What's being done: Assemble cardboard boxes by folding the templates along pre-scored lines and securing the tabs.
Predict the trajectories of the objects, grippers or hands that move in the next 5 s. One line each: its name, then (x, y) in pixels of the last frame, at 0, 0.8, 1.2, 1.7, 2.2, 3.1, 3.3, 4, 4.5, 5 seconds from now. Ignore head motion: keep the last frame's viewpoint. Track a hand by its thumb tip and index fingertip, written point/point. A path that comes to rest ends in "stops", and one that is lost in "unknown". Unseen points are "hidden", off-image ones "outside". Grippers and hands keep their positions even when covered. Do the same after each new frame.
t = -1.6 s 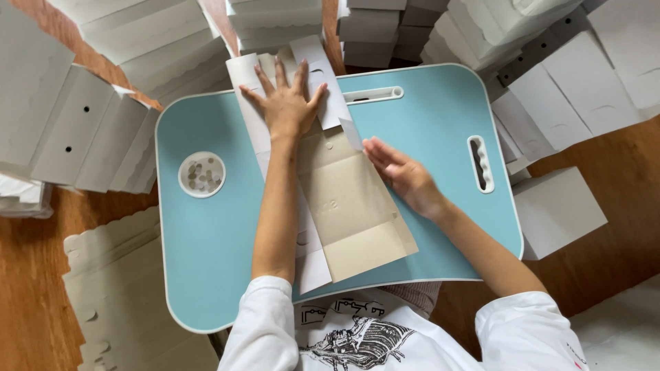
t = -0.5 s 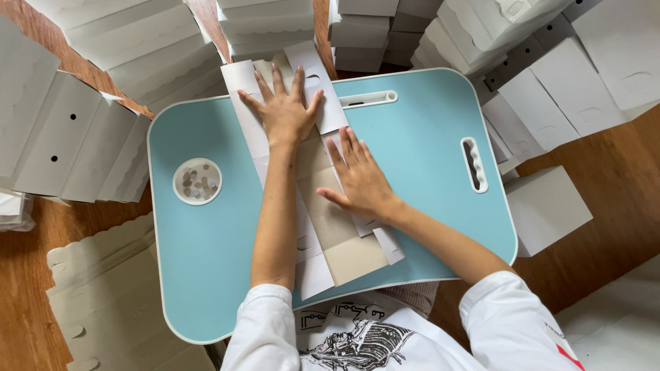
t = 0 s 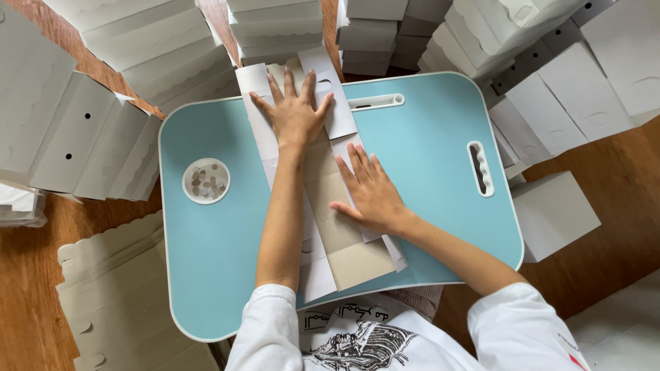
white and tan cardboard box template: (320, 162) (320, 165) (321, 161) (317, 165) (322, 162) (337, 163) (335, 170) (375, 169) (366, 184) (364, 182)
left hand: (333, 95)/(312, 72) (332, 94)/(309, 72) (323, 90)/(298, 72) (323, 93)/(299, 75) (323, 92)/(300, 73) (404, 180)/(409, 141) (357, 336)/(385, 263) (260, 256)/(256, 245) (303, 288)/(310, 283) (305, 272)/(305, 265)
right hand: (331, 205)/(337, 157) (360, 184)/(350, 149) (378, 259)/(376, 214) (340, 197)/(350, 149) (351, 218)/(350, 179) (395, 300)/(367, 279) (399, 265)/(368, 264) (394, 267)/(395, 271) (331, 289)/(330, 289) (325, 288)/(325, 290)

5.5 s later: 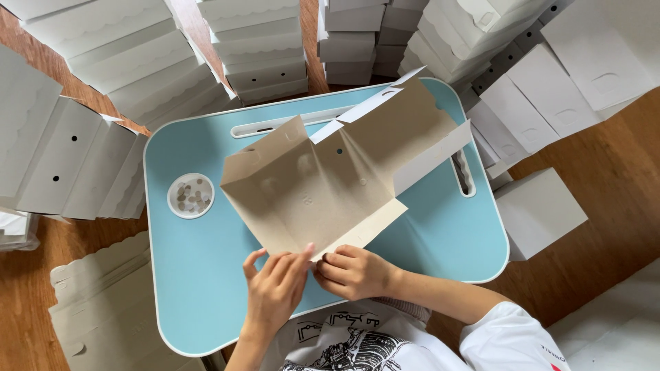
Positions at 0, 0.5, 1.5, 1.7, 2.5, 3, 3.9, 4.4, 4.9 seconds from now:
white and tan cardboard box template: (349, 167) (356, 162) (371, 165) (371, 163) (363, 161) (358, 157) (351, 157) (346, 159) (351, 160)
left hand: (303, 262)/(311, 246) (317, 254)/(325, 248) (326, 257)/(343, 246) (327, 255)/(341, 248) (346, 267)/(337, 247) (315, 231)/(319, 227) (326, 234)/(328, 235) (346, 223)/(350, 197) (351, 220)/(355, 217)
right hand: (318, 271)/(317, 271) (324, 262)/(334, 263) (344, 260)/(347, 266) (346, 257)/(348, 263) (340, 245)/(337, 243) (375, 215)/(376, 198) (377, 208)/(365, 211) (362, 221)/(350, 216) (361, 219)/(364, 219)

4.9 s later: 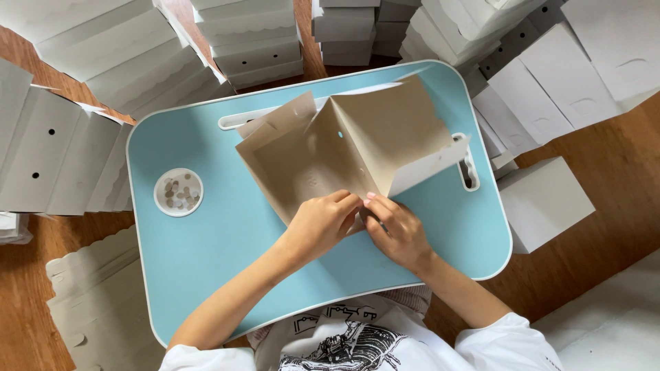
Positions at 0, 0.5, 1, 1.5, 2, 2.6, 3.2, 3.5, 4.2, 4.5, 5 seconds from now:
white and tan cardboard box template: (352, 153) (355, 153) (355, 152) (354, 154) (336, 162) (329, 184) (318, 161) (315, 162) (319, 169) (323, 168) (324, 166)
left hand: (352, 215)/(356, 213) (358, 217)/(358, 212) (359, 216)/(361, 215) (363, 219)/(360, 219) (354, 236)/(356, 234) (273, 213)/(281, 215) (322, 225)/(334, 221) (321, 223)/(336, 218) (346, 229)/(358, 221) (346, 225)/(354, 219) (351, 229)/(358, 219)
right hand: (362, 215)/(366, 215) (367, 220)/(373, 226) (372, 214)/(375, 225) (372, 214)/(375, 224) (377, 209)/(368, 210) (402, 161)/(393, 163) (353, 219)/(348, 216) (360, 220)/(359, 217) (363, 228)/(368, 234) stops

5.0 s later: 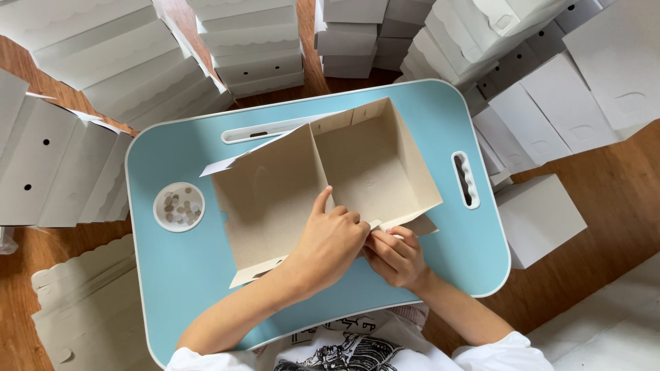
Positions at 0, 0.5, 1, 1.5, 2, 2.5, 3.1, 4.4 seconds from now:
left hand: (350, 244)/(357, 234) (353, 247)/(358, 237) (366, 243)/(354, 238) (364, 237)/(353, 238) (348, 237)/(354, 231) (343, 231)/(347, 224) (350, 235)/(349, 222) (348, 244)/(351, 231)
right hand: (363, 240)/(365, 250) (368, 239)/(369, 253) (365, 238)/(366, 247) (366, 229)/(368, 235) (362, 234)/(364, 244) (361, 234)/(364, 243) (360, 232)/(362, 241) (356, 226)/(361, 234)

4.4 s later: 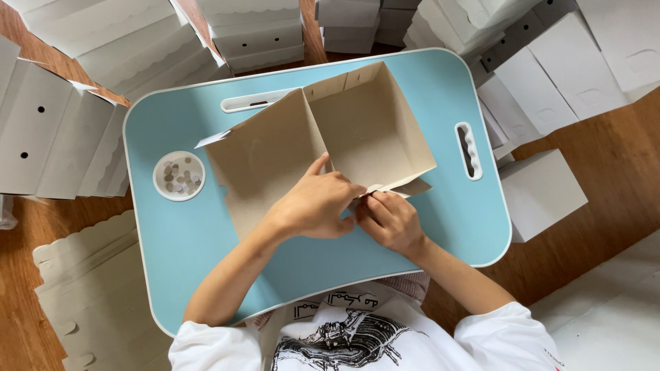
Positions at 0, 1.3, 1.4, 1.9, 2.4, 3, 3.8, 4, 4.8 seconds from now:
white and tan cardboard box template: (321, 146) (318, 150) (318, 147) (315, 148) (309, 148) (308, 150) (293, 147) (276, 164) (264, 169)
left hand: (348, 220)/(351, 208) (337, 202)/(343, 199) (337, 197)/(344, 196) (342, 199)/(346, 203) (340, 193)/(342, 199) (341, 209)/(343, 204) (321, 209)/(336, 199) (330, 203)/(347, 185) (350, 192)/(354, 188)
right hand: (356, 203)/(360, 212) (367, 206)/(368, 213) (369, 204)/(368, 210) (358, 208)/(361, 214) (354, 210)/(356, 217) (356, 209)/(351, 215) (387, 186)/(382, 177) (375, 188)/(369, 182) (363, 190)/(363, 196)

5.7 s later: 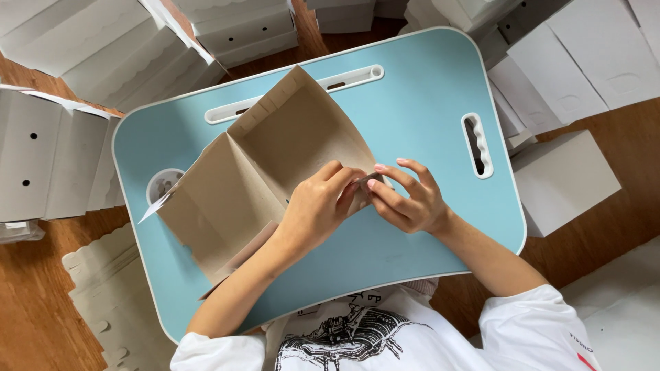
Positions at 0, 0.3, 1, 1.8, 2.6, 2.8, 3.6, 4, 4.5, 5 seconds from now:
white and tan cardboard box template: (262, 170) (262, 171) (275, 173) (302, 142) (276, 169) (284, 176) (288, 171) (293, 172) (297, 165) (305, 170)
left hand: (353, 187)/(361, 181) (357, 192)/(363, 184) (367, 246)/(391, 234) (258, 255)/(258, 255) (261, 277)/(262, 280) (280, 288)/(287, 277) (273, 282)/(283, 273) (274, 286)/(289, 273) (274, 268)/(282, 262) (298, 290)/(297, 273)
right hand: (372, 184)/(372, 193) (374, 184)/(374, 192) (382, 184)/(385, 186) (303, 225)/(273, 226) (300, 272)/(305, 278) (306, 279)/(314, 284) (300, 286)/(312, 291) (305, 285)/(312, 290) (295, 279)/(288, 277) (292, 259)/(284, 256)

